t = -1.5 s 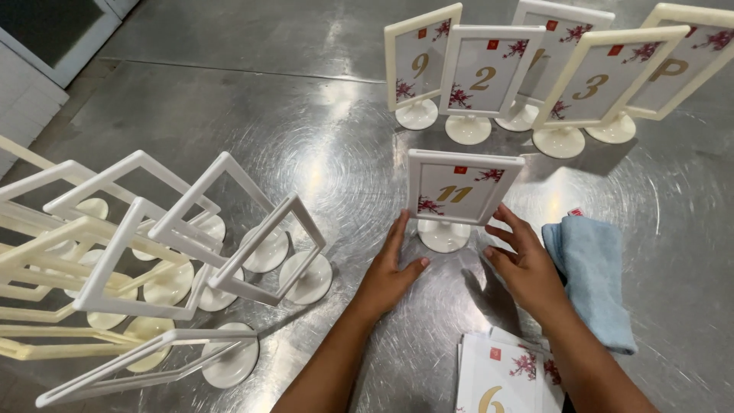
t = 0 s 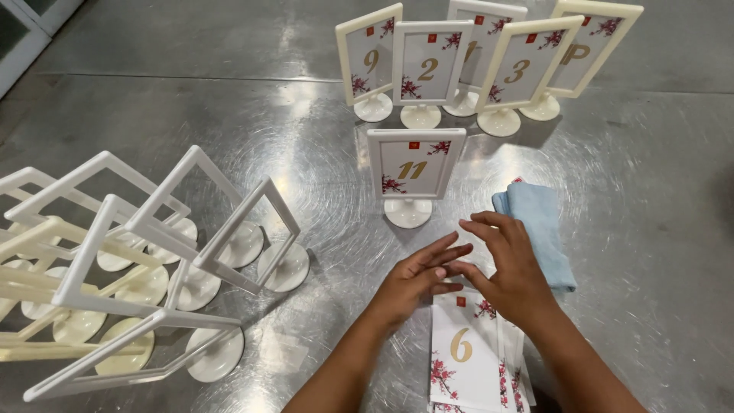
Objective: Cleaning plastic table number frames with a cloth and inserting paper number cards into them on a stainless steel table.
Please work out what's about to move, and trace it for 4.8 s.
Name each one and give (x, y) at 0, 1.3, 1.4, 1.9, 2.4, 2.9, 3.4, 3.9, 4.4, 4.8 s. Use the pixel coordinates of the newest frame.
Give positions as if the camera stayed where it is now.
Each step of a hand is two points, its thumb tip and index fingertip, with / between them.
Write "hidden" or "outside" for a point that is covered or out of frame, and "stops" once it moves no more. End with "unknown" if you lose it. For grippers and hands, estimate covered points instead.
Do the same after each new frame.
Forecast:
light blue cloth: (537, 233) (453, 238) (457, 236) (463, 236) (448, 245) (441, 255) (429, 269) (417, 292) (410, 301) (410, 298)
clear plastic sheet: (450, 262) (427, 266) (428, 265) (429, 264) (422, 263) (418, 263) (411, 262) (406, 261) stops
left hand: (444, 270)/(455, 235) (401, 250)/(440, 233) (402, 252)/(443, 234) (397, 251)/(440, 234) (398, 248)/(442, 235) (391, 241)/(439, 229) (378, 243)/(422, 223) (371, 241)/(417, 218) (358, 239)/(406, 213) (362, 241)/(419, 218)
right hand: (463, 270)/(466, 227) (472, 276)/(460, 238) (471, 278)/(458, 240) (480, 276)/(465, 242) (464, 288)/(447, 256) (460, 294)/(436, 267) (456, 307)/(428, 281) (450, 321)/(417, 301) (448, 329)/(413, 312) (447, 323)/(414, 305)

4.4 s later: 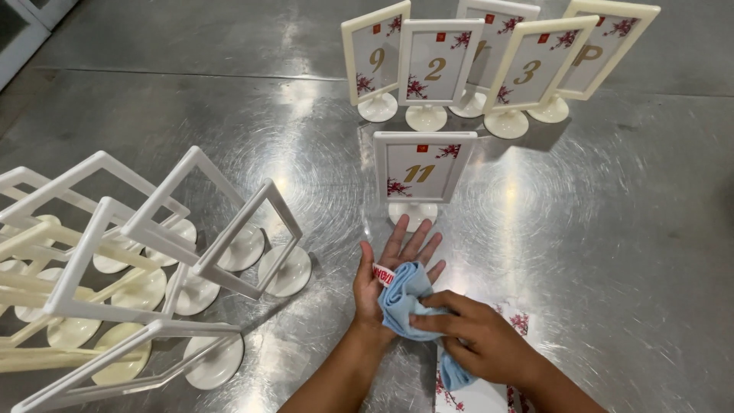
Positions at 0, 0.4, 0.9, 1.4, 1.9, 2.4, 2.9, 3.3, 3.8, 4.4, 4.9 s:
light blue cloth: (413, 304) (413, 302) (424, 284) (441, 266) (442, 263) (443, 261) (448, 257) (446, 263) (529, 226) (541, 244) (541, 244)
clear plastic sheet: (401, 259) (406, 262) (418, 270) (420, 270) (423, 271) (417, 270) (407, 265) (399, 261) (421, 253) (435, 251) (417, 263)
left hand: (360, 239)/(409, 213) (364, 242)/(422, 219) (384, 250)/(441, 233) (422, 262)/(464, 254) (392, 253)/(449, 242) (379, 243)/(434, 227) (368, 241)/(415, 216) (360, 238)/(408, 213) (402, 243)/(420, 226) (414, 264)/(424, 223) (392, 248)/(422, 221)
right hand: (450, 333)/(415, 315) (450, 327)/(417, 309) (455, 310)/(428, 290) (468, 300)/(448, 270) (466, 300)/(446, 270) (468, 296)/(444, 268) (470, 296)/(447, 267) (477, 297)/(452, 273) (507, 260)/(514, 228) (457, 301)/(449, 263) (501, 279)/(488, 248)

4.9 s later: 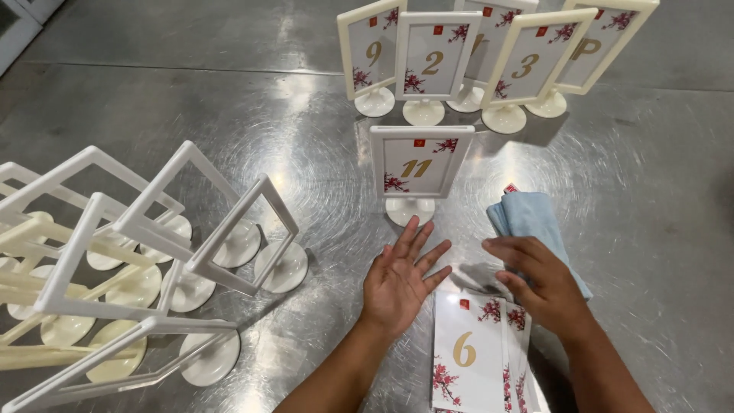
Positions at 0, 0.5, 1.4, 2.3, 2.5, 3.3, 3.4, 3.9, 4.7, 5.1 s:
light blue cloth: (534, 233) (534, 233) (417, 278) (442, 269) (450, 256) (408, 304) (418, 283) (430, 278) (415, 304) (419, 294)
clear plastic sheet: (413, 259) (414, 265) hidden hidden hidden (409, 268) (408, 264) (395, 258) (393, 254) (413, 269)
left hand: (388, 244)/(418, 218) (375, 242)/(424, 222) (379, 252)/(438, 230) (409, 262)/(464, 258) (397, 257)/(455, 248) (369, 242)/(428, 220) (372, 245)/(423, 220) (351, 238)/(403, 212) (346, 237)/(404, 209) (373, 250)/(432, 225)
right hand: (497, 275)/(485, 244) (460, 283)/(463, 252) (447, 308)/(424, 280) (464, 300)/(446, 273) (474, 285)/(456, 258) (442, 325)/(410, 304) (451, 306)/(423, 280) (457, 304)/(429, 279) (445, 321)/(411, 309) (447, 318)/(418, 299)

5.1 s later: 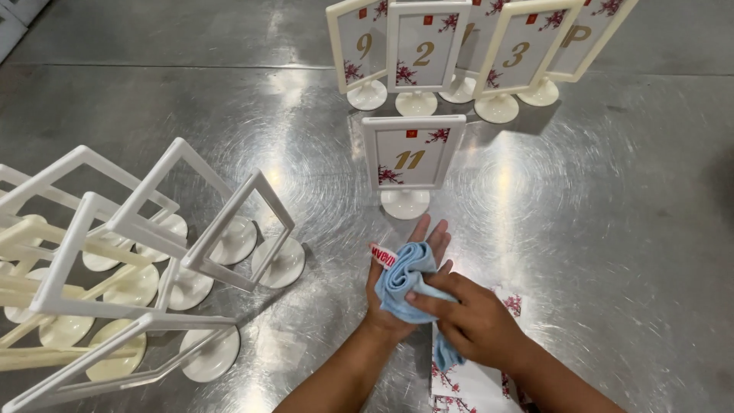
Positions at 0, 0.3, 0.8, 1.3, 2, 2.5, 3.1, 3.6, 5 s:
white table number frame (number 11): (409, 159) (409, 159) (409, 159) (409, 159) (409, 159) (409, 159) (409, 159) (409, 159) (425, 214)
light blue cloth: (413, 287) (463, 238) (466, 240) (453, 253) (451, 237) (453, 241) (527, 246) stops
clear plastic sheet: (407, 262) (426, 264) hidden hidden (407, 261) (385, 242) (458, 269) (555, 235) hidden
paper number card 11: (409, 159) (409, 159) (409, 159) (409, 159) (409, 159) (409, 159) (409, 159) (409, 159) (425, 212)
left hand: (367, 244)/(426, 218) (392, 247)/(450, 235) (410, 262)/(448, 247) (399, 255)/(450, 245) (360, 242)/(426, 217) (362, 228)/(386, 198) (428, 260)/(447, 256) (454, 276)/(447, 286) (376, 214)/(382, 203)
right hand: (443, 310)/(413, 291) (476, 273)/(459, 240) (470, 280)/(456, 244) (459, 288)/(439, 259) (470, 274)/(448, 247) (477, 268)/(449, 251) (482, 270)/(479, 240) (540, 247)/(560, 201) (443, 218)/(441, 204)

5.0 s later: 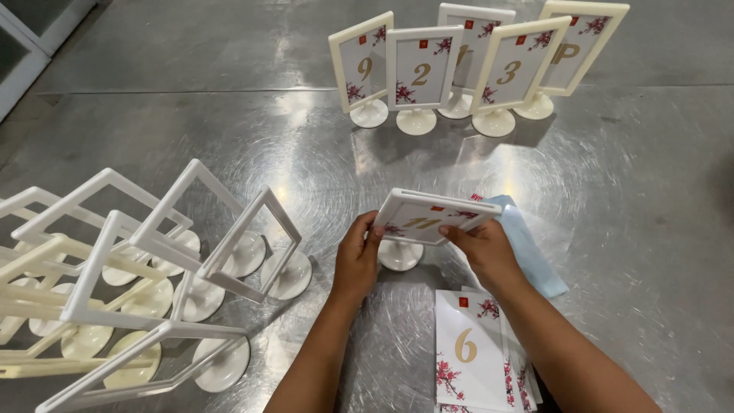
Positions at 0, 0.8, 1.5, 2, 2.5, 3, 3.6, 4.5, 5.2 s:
white table number frame (number 11): (427, 224) (400, 226) (408, 231) (414, 246) (420, 247) (421, 249) (431, 238) (418, 240) (414, 189)
clear plastic sheet: hidden hidden (590, 189) (553, 203) (493, 227) (479, 224) hidden hidden hidden
paper number card 11: (427, 223) (406, 215) (420, 222) (432, 240) (439, 242) (443, 241) (434, 228) (415, 241) (412, 189)
left hand: (380, 225)/(385, 215) (363, 236)/(362, 232) (373, 243)/(371, 242) (381, 252)/(381, 248) (383, 254)/(382, 249) (389, 256)/(388, 248) (400, 248)/(404, 243) (398, 258)/(396, 248) (387, 233)/(378, 214)
right hand: (445, 228)/(443, 215) (556, 250)/(588, 207) (596, 193)/(612, 190) (572, 206)/(585, 205) (519, 230)/(522, 215) (510, 231)/(511, 203) (454, 249)/(458, 212) (439, 261)/(438, 249) (454, 235)/(466, 204)

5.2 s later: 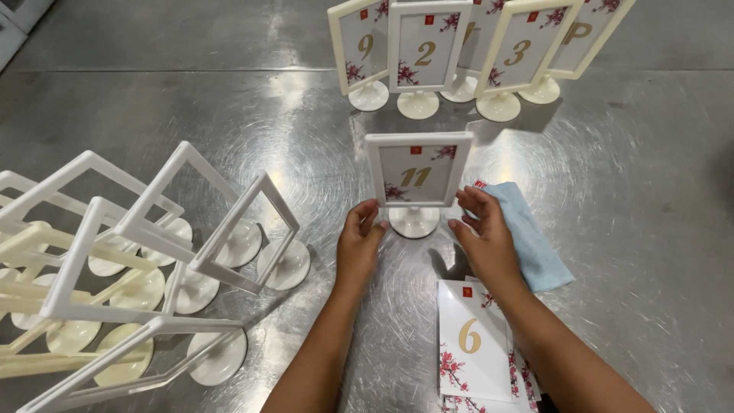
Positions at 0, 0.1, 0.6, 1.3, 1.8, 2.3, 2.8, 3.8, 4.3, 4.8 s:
white table number frame (number 11): (417, 177) (433, 154) stops
light blue cloth: (529, 235) (529, 235) (494, 213) (553, 216) (572, 234) (570, 241) (554, 221) (435, 295) (419, 307) (418, 307)
empty white plastic frame: (248, 235) (248, 235) (248, 235) (256, 228) (392, 221) (432, 217) (397, 224) (407, 225) stops
paper number card 11: (416, 177) (432, 154) stops
left hand: (384, 221)/(375, 201) (392, 224)/(379, 194) (402, 228)/(387, 195) (266, 266)/(216, 258) (361, 235)/(369, 218) (372, 230)/(417, 201) (343, 234)/(418, 209) (356, 234)/(425, 214) stops
right hand: (453, 223)/(466, 191) (451, 219)/(468, 180) (482, 219)/(479, 188) (554, 243)/(537, 218) (513, 245)/(524, 210) (491, 267)/(477, 232) (527, 233)/(562, 203) (459, 289)/(439, 273) (442, 305)/(420, 289) (444, 307)/(424, 289)

